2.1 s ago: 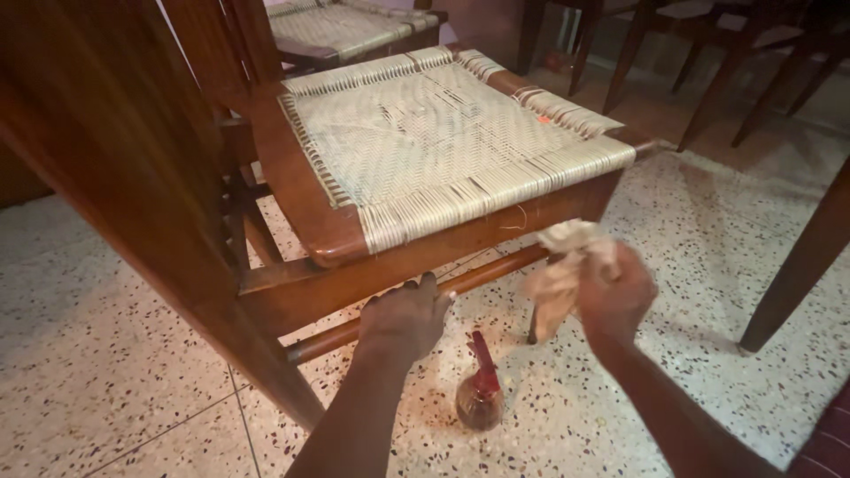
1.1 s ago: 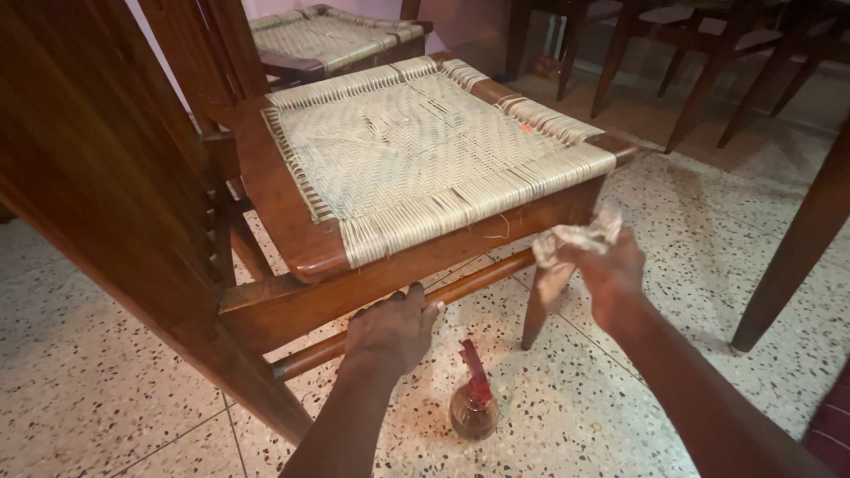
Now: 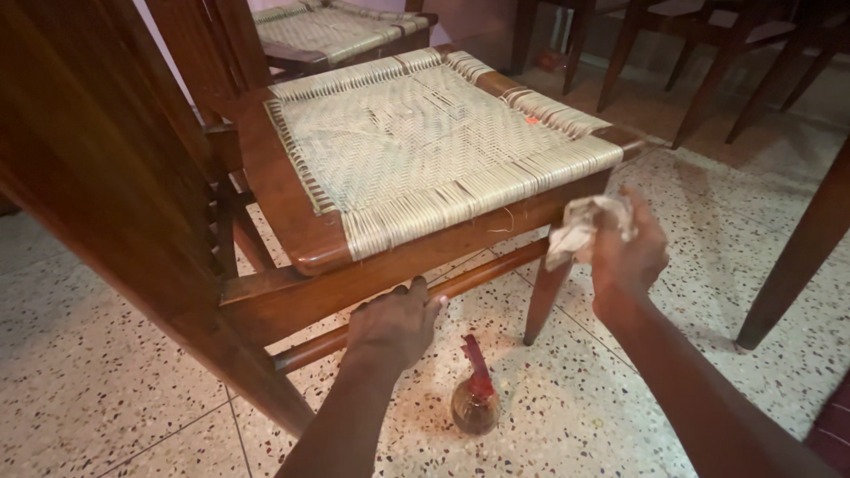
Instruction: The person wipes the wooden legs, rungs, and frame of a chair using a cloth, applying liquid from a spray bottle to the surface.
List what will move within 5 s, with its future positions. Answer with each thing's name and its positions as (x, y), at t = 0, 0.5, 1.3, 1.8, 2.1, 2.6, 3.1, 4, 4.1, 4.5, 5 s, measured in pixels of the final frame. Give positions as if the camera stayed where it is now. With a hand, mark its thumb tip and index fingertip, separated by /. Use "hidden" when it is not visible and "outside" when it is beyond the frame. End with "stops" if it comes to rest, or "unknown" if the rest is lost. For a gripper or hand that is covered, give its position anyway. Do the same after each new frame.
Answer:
crumpled off-white cloth: (584, 228) (493, 271) (491, 268) (378, 320) (431, 310) (359, 332) (445, 304) (443, 305) (453, 301) (353, 347) (443, 303)
left hand: (441, 296)/(418, 281) (435, 298)/(416, 293) (358, 384)/(336, 310) (359, 425)/(327, 322) (358, 429)/(328, 323) (358, 429)/(326, 325) (353, 436)/(325, 322) (354, 437)/(325, 324) (354, 439)/(325, 325) (355, 433)/(325, 336) (360, 430)/(327, 321)
right hand: (604, 214)/(625, 186) (500, 267)/(516, 244) (486, 272)/(505, 253) (366, 349)/(370, 311) (442, 289)/(454, 277) (356, 342)/(369, 311) (444, 297)/(456, 285) (440, 291)/(454, 282) (454, 284)/(470, 275) (359, 344)/(364, 322) (446, 288)/(454, 273)

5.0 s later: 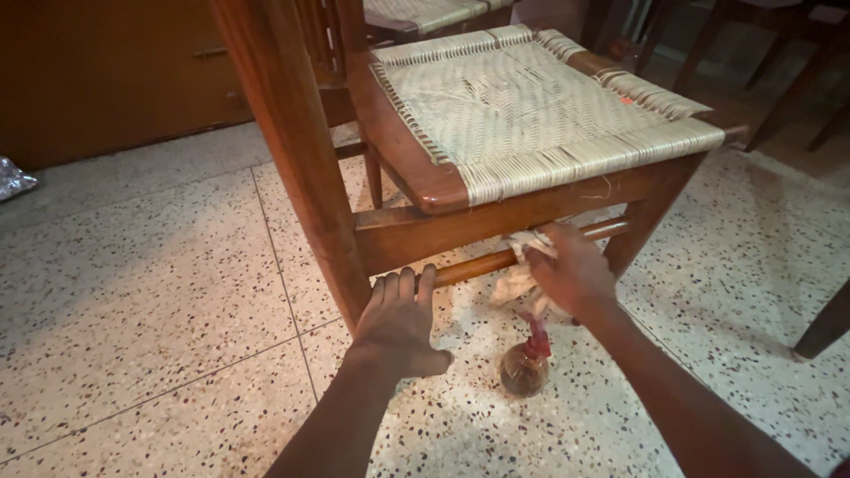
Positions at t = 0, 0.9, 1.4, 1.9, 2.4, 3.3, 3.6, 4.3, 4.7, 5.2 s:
crumpled off-white cloth: (525, 266) (528, 262) (449, 294) (505, 267) (487, 280) (488, 281) (514, 265) (419, 299) (386, 281) (490, 243)
left hand: (447, 363)/(422, 267) (448, 363)/(423, 267) (448, 362)/(422, 274) (450, 363)/(422, 269) (452, 363)/(422, 268) (446, 365)/(420, 270) (446, 364)/(418, 268) (455, 344)/(395, 276) (409, 326)/(375, 284) (364, 305)/(357, 284)
right hand: (530, 252)/(537, 240) (534, 249)/(545, 239) (455, 287)/(458, 266) (508, 263)/(521, 250) (494, 267)/(500, 262) (489, 260)/(493, 260) (520, 255)/(533, 237) (420, 277)/(417, 270) (381, 296)/(380, 289) (513, 244)/(517, 210)

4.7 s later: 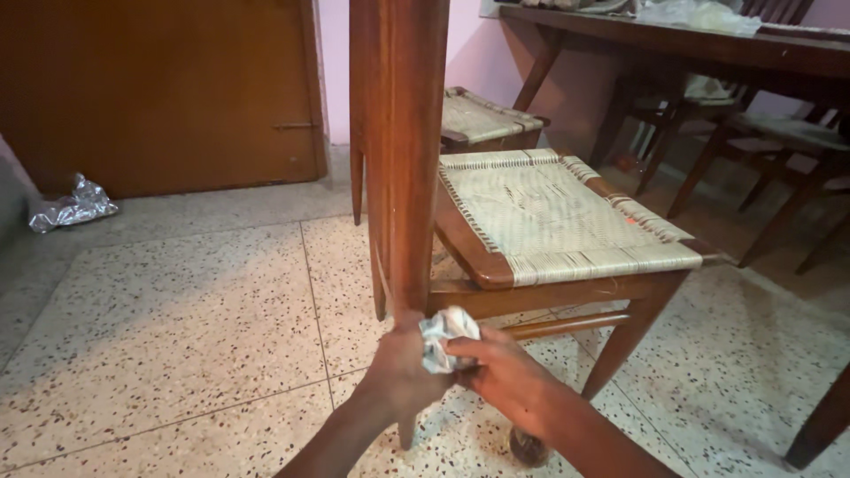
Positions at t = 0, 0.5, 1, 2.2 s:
crumpled off-white cloth: (448, 339) (526, 319) (481, 315) (520, 315)
left hand: (465, 377)/(436, 340) (432, 355)/(424, 337) (443, 358)/(431, 346) (441, 370)/(437, 359)
right hand: (445, 349)/(440, 344) (545, 323)/(549, 296) (482, 320)/(472, 322) (520, 328)/(550, 306)

